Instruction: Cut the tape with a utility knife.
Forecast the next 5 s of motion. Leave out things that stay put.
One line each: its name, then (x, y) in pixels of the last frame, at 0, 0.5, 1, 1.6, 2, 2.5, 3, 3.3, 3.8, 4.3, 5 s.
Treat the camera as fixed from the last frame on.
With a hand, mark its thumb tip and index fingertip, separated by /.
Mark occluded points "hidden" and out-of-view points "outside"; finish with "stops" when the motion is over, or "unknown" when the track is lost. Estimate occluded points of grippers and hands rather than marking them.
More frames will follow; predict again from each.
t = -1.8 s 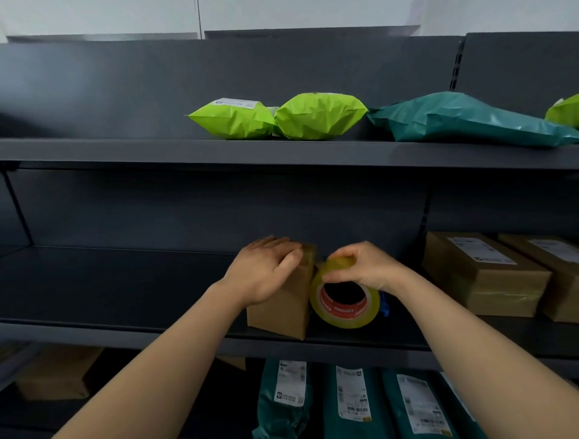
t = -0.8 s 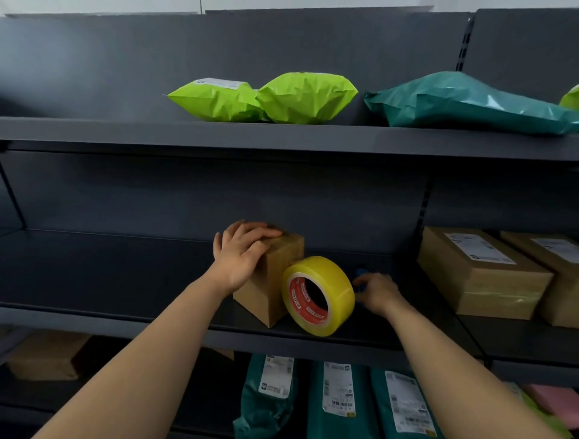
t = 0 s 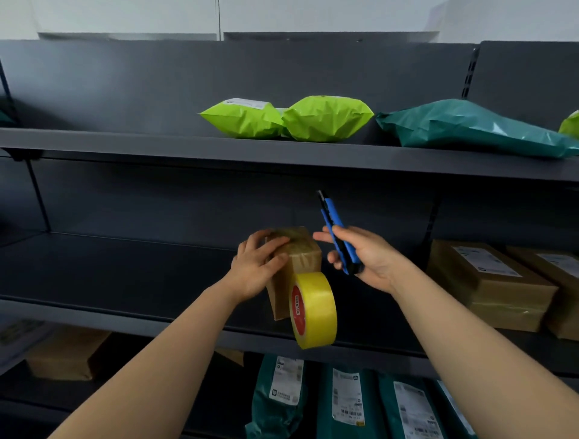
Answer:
small cardboard box with shipping label: (293, 267) (304, 261) (304, 261) (304, 261) (304, 261) (304, 261) (304, 261) (304, 261) (313, 263) (311, 258) (309, 266)
yellow packing tape roll: (313, 310) (311, 306) (299, 308) (294, 306) (297, 304) (301, 302) (300, 302) (302, 303) (300, 301) (304, 296) (265, 306)
blue utility knife: (339, 234) (326, 237) (323, 237) (342, 236) (345, 248) (343, 252) (372, 257) (379, 293) (360, 298) stops
left hand: (288, 254)/(291, 237) (316, 262)/(303, 274) (297, 262)/(294, 266) (297, 262)/(286, 263) (299, 262)/(291, 262) (299, 260)/(292, 260) (305, 263)/(294, 262) (305, 263)/(293, 263) (301, 261)/(294, 263) (308, 258)/(298, 262) (282, 269)/(278, 268)
right hand: (330, 230)/(320, 232) (320, 233)/(314, 236) (316, 235)/(312, 236) (345, 233)/(338, 233) (346, 248)/(343, 247) (342, 251)/(344, 256) (371, 256)/(373, 264) (381, 297)/(378, 297) (308, 247)/(300, 233) stops

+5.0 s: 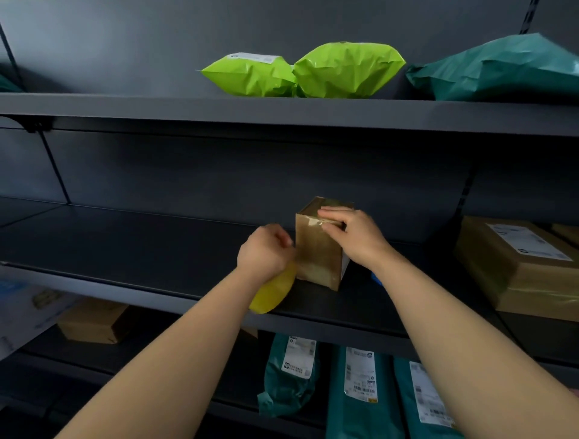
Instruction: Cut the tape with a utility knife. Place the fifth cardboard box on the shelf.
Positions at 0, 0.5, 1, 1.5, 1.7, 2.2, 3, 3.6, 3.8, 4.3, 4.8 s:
small cardboard box with shipping label: (322, 244) (321, 244) (320, 243) (317, 241) (317, 242) (318, 243) (300, 254) (308, 295) (313, 300) (327, 303) (328, 298)
yellow packing tape roll: (272, 287) (271, 279) (254, 259) (246, 245) (249, 258) stops
left hand: (294, 246)/(288, 246) (289, 241)/(280, 242) (249, 225)/(240, 197) (226, 217)/(221, 216) (217, 242)/(212, 240) (322, 219)/(324, 203) (279, 220)/(260, 197) (277, 268)/(277, 263) (283, 276)/(280, 271) (314, 331)/(297, 278) (313, 283)/(296, 273)
right hand: (323, 223)/(316, 208) (318, 230)/(318, 210) (318, 229)/(317, 212) (313, 229)/(316, 214) (323, 230)/(318, 212) (335, 212)/(330, 202) (336, 238)/(317, 234) (334, 272)/(347, 253) (334, 291)/(374, 266) (377, 271)/(386, 283) (375, 262)/(376, 275)

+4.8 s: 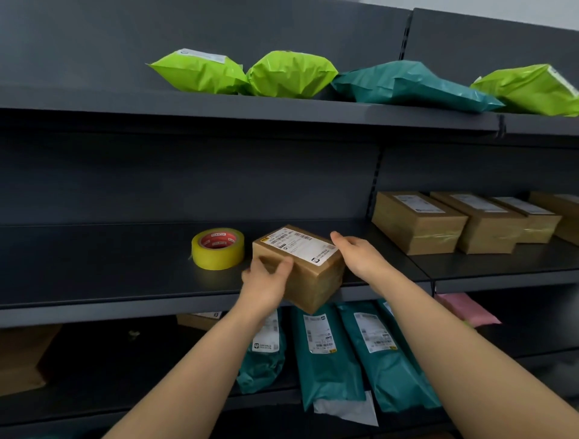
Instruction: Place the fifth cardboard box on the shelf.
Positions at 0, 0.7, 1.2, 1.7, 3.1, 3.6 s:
small cardboard box with shipping label: (299, 266) (357, 276) outside outside outside outside
left hand: (288, 255)/(266, 252) (328, 261)/(320, 250) outside/(564, 307) outside outside outside
right hand: (333, 229)/(331, 242) (408, 255)/(387, 259) outside outside outside outside

